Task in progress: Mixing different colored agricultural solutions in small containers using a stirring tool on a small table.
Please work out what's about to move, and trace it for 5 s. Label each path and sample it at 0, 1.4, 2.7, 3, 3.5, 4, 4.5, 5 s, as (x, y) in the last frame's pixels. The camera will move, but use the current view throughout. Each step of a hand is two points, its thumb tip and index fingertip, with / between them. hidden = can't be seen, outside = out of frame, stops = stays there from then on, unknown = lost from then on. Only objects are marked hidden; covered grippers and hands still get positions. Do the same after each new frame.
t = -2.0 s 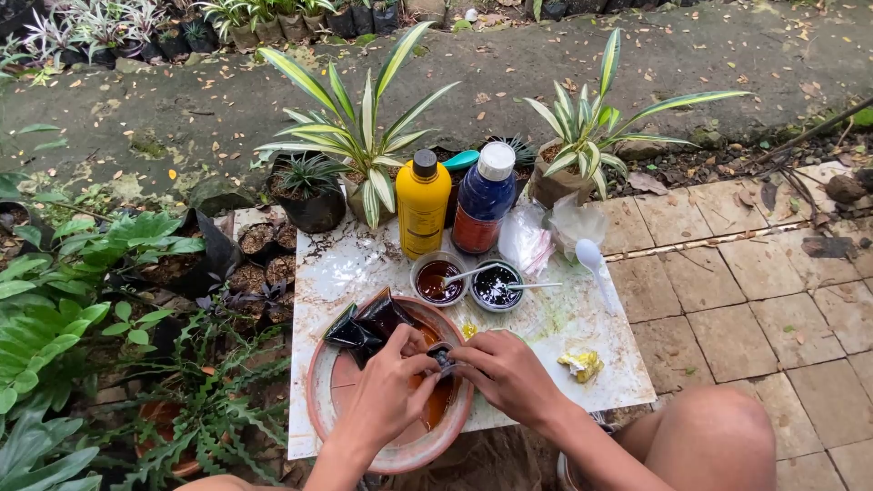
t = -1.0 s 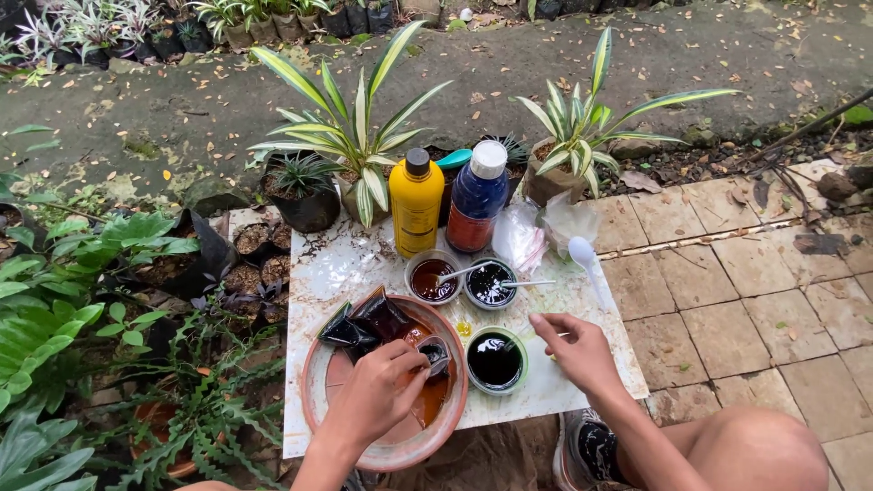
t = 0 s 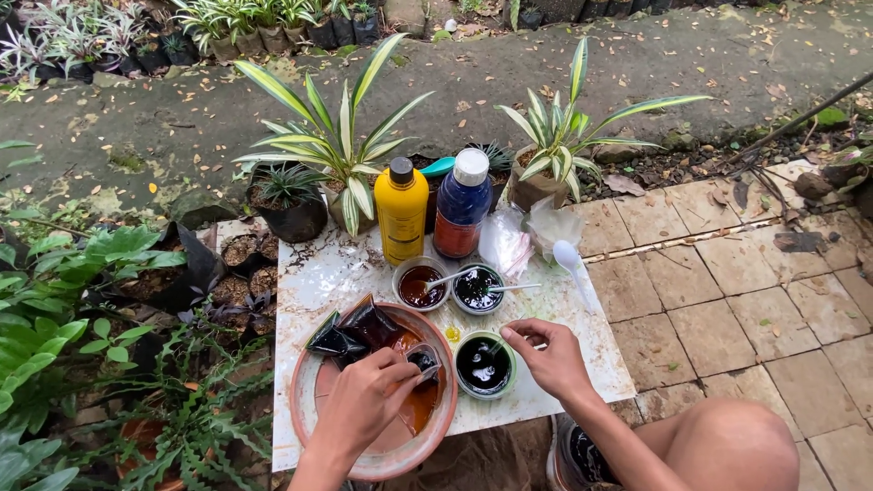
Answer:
clear plastic spoon: (502, 345) (502, 332) (493, 334) (494, 347) (501, 346) (511, 340) (491, 324) (438, 344)
right hand: (501, 331)/(502, 330) (524, 306)/(519, 320) (506, 306)/(502, 313) (500, 321)/(499, 327) (510, 328)/(509, 332) (531, 315)/(526, 318) (513, 304)/(507, 306) (451, 344)/(446, 334)

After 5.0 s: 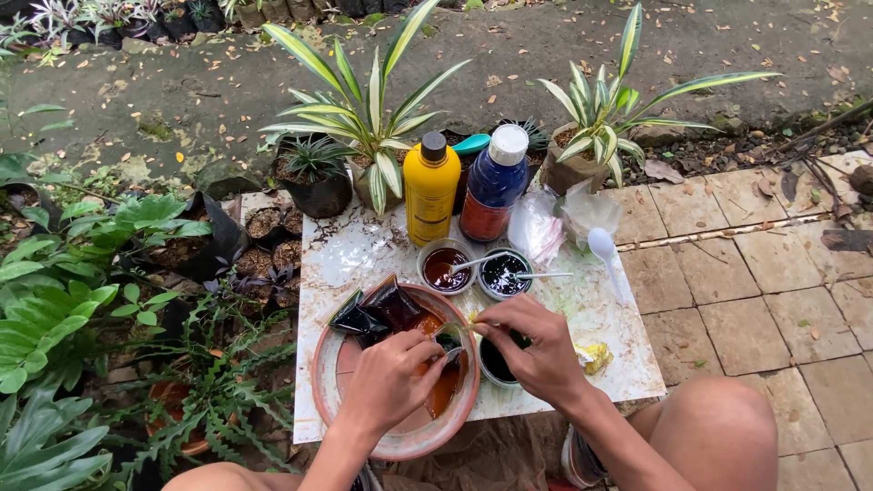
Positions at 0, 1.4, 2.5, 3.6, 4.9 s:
clear plastic spoon: (467, 331) (531, 322) stops
left hand: (444, 358)/(438, 356) (435, 361)/(440, 354) (439, 356)/(445, 335) (437, 355)/(440, 347) (441, 357)/(434, 356)
right hand: (478, 331)/(474, 320) (559, 299)/(553, 299) (549, 300)/(545, 299) (542, 301)/(538, 304) (539, 302)/(535, 304)

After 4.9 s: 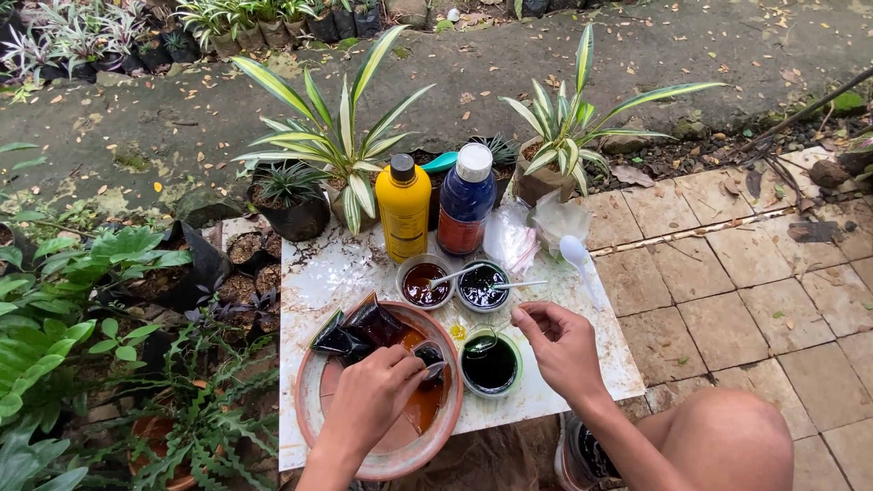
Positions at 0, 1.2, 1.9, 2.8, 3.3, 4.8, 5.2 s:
clear plastic spoon: (502, 330) (500, 331) (498, 333) (497, 333) (494, 348) (503, 344) (512, 343)
right hand: (514, 312)/(511, 314) (512, 312)/(510, 314) (511, 314)/(509, 313) (506, 319)/(504, 316) (490, 338)/(489, 332) (505, 335)/(504, 326) (528, 324)/(523, 329)

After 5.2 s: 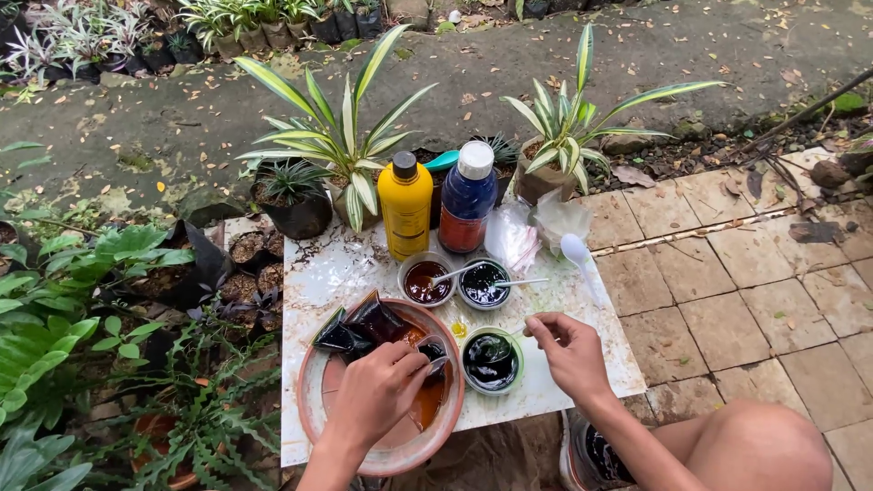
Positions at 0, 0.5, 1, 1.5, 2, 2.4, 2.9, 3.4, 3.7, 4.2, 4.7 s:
clear plastic spoon: (513, 340) (504, 323) (454, 334) (494, 324) (512, 335) (515, 344) (508, 344) (508, 343) (513, 336) (505, 321) (450, 336)
right hand: (529, 321)/(523, 326) (528, 306)/(522, 312) (471, 327)/(466, 318) (511, 305)/(505, 298) (535, 311)/(529, 319) (526, 321)/(523, 331) (511, 329)/(508, 331) (511, 328)/(509, 329) (528, 317)/(524, 324) (532, 297)/(526, 306) (461, 326)/(457, 317)

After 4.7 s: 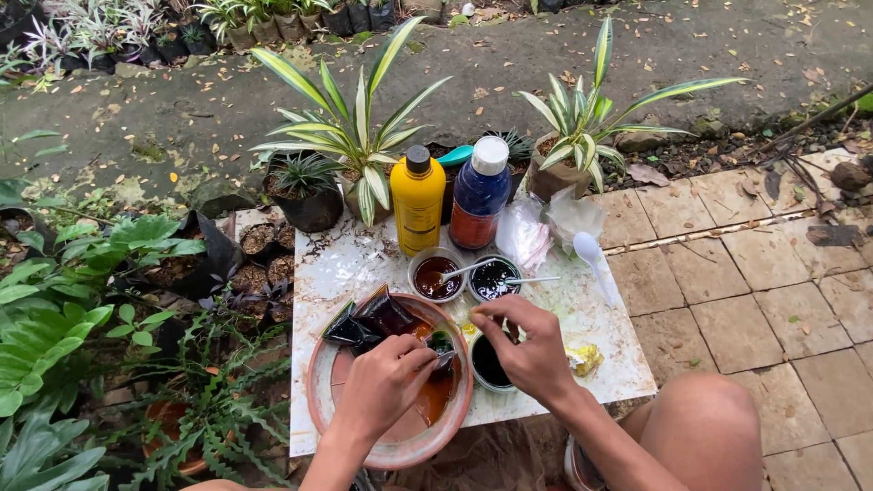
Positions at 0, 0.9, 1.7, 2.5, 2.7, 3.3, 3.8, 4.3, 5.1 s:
clear plastic spoon: (462, 331) (518, 335) (528, 337) (491, 316) (468, 333) (520, 321) (523, 343) stops
right hand: (473, 322)/(470, 313) (533, 309)/(529, 315) (544, 314)/(540, 316) (516, 299)/(508, 304) (484, 319)/(480, 311) (538, 297)/(532, 300) (532, 327)/(530, 326) (528, 328)/(531, 325) (532, 319)/(547, 295)

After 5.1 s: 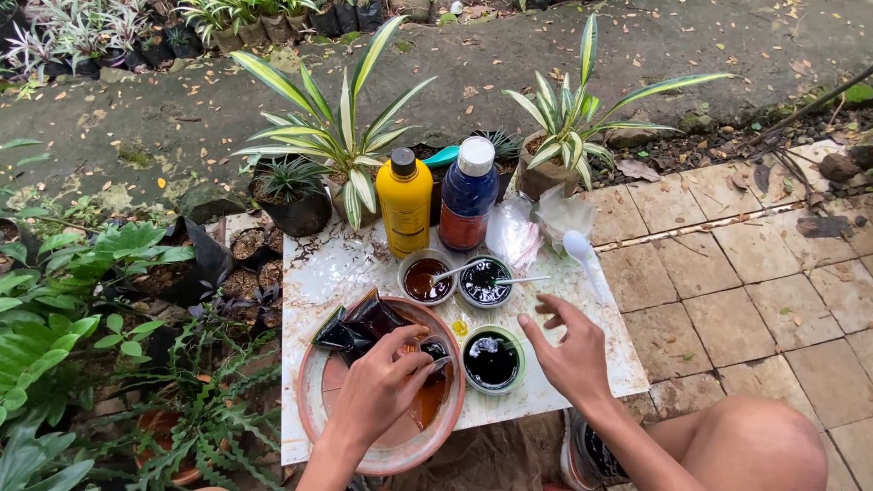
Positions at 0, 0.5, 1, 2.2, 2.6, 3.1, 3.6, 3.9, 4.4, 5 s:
left hand: (430, 366)/(425, 363) (428, 368)/(424, 363) (427, 368)/(422, 361) (426, 367)/(420, 358) (423, 369)/(416, 356) (408, 356)/(408, 318) (404, 364)/(405, 320) (400, 372)/(406, 331) (400, 366)/(403, 321) (409, 361)/(409, 326)
right hand: (522, 319)/(537, 294) (504, 313)/(523, 280) (464, 334)/(467, 307) (446, 359)/(441, 353) (445, 363)/(438, 355) (446, 360)/(437, 355) (447, 360)/(440, 358) (446, 361)/(438, 359) (448, 357)/(441, 344) (447, 360)/(438, 341)

